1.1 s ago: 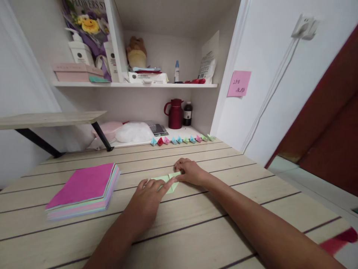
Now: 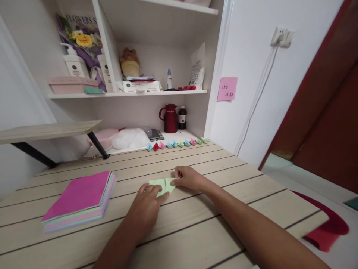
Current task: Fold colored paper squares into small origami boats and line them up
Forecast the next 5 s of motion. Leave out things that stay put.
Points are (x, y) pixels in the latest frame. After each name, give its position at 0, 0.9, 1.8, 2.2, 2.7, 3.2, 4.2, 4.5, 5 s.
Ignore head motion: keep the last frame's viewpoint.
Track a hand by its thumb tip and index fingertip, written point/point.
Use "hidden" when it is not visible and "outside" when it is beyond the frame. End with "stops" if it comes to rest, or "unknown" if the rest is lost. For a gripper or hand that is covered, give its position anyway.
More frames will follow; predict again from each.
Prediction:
light green origami paper: (164, 185) (160, 185) (154, 179) (154, 182) (175, 186) (182, 199) (166, 181) (165, 185) (162, 184)
left hand: (156, 202)/(172, 193) (160, 200)/(164, 196) (153, 188)/(156, 191) (149, 179)/(148, 180) (159, 186)/(161, 197) (165, 204)/(174, 201) (159, 198)/(163, 188) (159, 199)/(164, 189) (159, 199)/(163, 195)
right hand: (173, 185)/(177, 181) (169, 178)/(172, 177) (162, 174)/(168, 178) (162, 187)/(157, 169) (167, 172)/(171, 179) (168, 190)/(173, 191) (180, 179)/(168, 170) (175, 185)/(166, 181) (167, 182)/(167, 179)

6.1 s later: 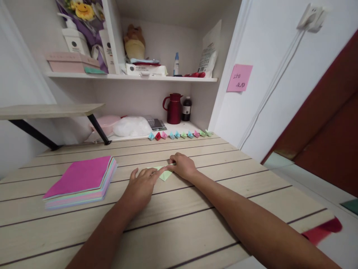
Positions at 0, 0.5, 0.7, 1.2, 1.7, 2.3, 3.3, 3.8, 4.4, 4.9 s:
light green origami paper: (165, 173) (165, 171) (163, 170) (163, 172) (163, 171) (165, 152) (157, 156) (166, 169) (170, 174) (168, 173)
left hand: (150, 182)/(164, 172) (145, 184)/(166, 179) (146, 184)/(166, 179) (144, 186)/(166, 179) (146, 182)/(162, 173) (162, 160)/(157, 155) (149, 158)/(146, 164) (156, 162)/(155, 173) (162, 165)/(159, 175) (161, 164)/(157, 175)
right hand: (164, 167)/(171, 167) (185, 153)/(185, 146) (167, 172)/(168, 154) (170, 159)/(167, 159) (165, 169)/(168, 167) (171, 152)/(174, 155) (176, 146)/(174, 155) (176, 160)/(165, 148) (174, 156)/(169, 148) (171, 160)/(167, 151)

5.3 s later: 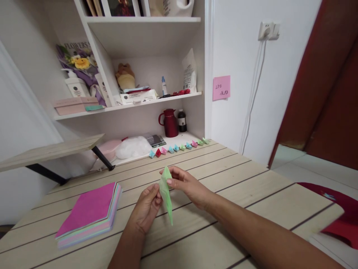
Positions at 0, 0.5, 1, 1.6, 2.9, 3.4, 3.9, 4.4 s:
light green origami paper: (166, 194) (165, 193) (168, 188) (174, 188) (180, 202) (179, 205) (182, 209) (183, 213)
left hand: (160, 185)/(159, 193) (159, 184)/(158, 195) (158, 183)/(158, 196) (165, 185)/(165, 191) (169, 202)/(175, 195) (168, 203)/(176, 198) (159, 202)/(172, 192) (173, 207)/(179, 200)
right hand: (167, 181)/(163, 177) (166, 186)/(162, 175) (167, 187)/(162, 178) (172, 177)/(174, 179) (183, 200)/(179, 192) (182, 203)/(173, 194) (191, 204)/(178, 202) (189, 208)/(177, 203)

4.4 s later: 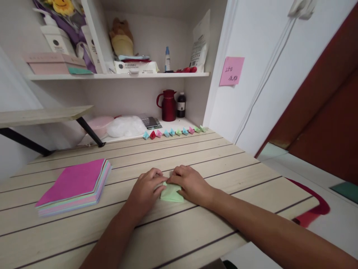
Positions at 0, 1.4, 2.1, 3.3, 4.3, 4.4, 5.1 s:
left hand: (163, 187)/(169, 181) (169, 186)/(168, 197) (168, 185)/(166, 192) (167, 186)/(172, 177) (159, 191)/(177, 189) (158, 194)/(176, 189) (160, 190)/(172, 188)
right hand: (178, 189)/(167, 184) (184, 188)/(179, 188) (178, 184)/(182, 185) (181, 181)/(173, 180) (182, 184)/(174, 178) (183, 184)/(174, 178) (176, 190)/(175, 180)

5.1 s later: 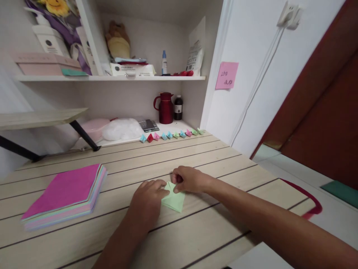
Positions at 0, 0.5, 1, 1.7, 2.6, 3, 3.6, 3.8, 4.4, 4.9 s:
light green origami paper: (173, 197) (170, 204) (169, 199) (166, 181) (172, 180) (164, 168) (167, 175) (167, 179) (164, 185) (163, 181)
left hand: (159, 196)/(171, 194) (167, 195)/(162, 187) (163, 189)/(165, 193) (160, 178)/(159, 181) (164, 182)/(161, 183) (160, 177)/(156, 177) (165, 181)/(160, 170) (161, 179)/(161, 183) (156, 190)/(162, 193) (157, 185)/(159, 190)
right hand: (175, 196)/(174, 185) (171, 198)/(173, 191) (167, 199)/(165, 181) (166, 178)/(164, 168) (172, 165)/(166, 162) (170, 179)/(164, 160) (170, 175)/(176, 178) (166, 180)/(172, 180) (173, 188)/(164, 189) (171, 183)/(171, 182)

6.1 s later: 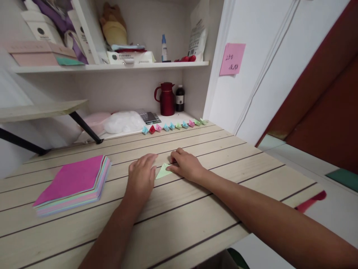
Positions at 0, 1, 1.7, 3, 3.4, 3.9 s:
light green origami paper: (163, 172) (167, 170) (162, 171) (163, 169) (167, 151) (166, 157)
left hand: (154, 167)/(159, 157) (166, 192)/(164, 172) (158, 172)/(160, 173) (160, 165)/(161, 170) (164, 158)/(148, 145) (156, 158)/(145, 150)
right hand: (168, 169)/(172, 163) (177, 168)/(167, 156) (168, 174)/(163, 170) (167, 166)/(167, 168) (172, 153)/(172, 154) (169, 157)/(170, 160)

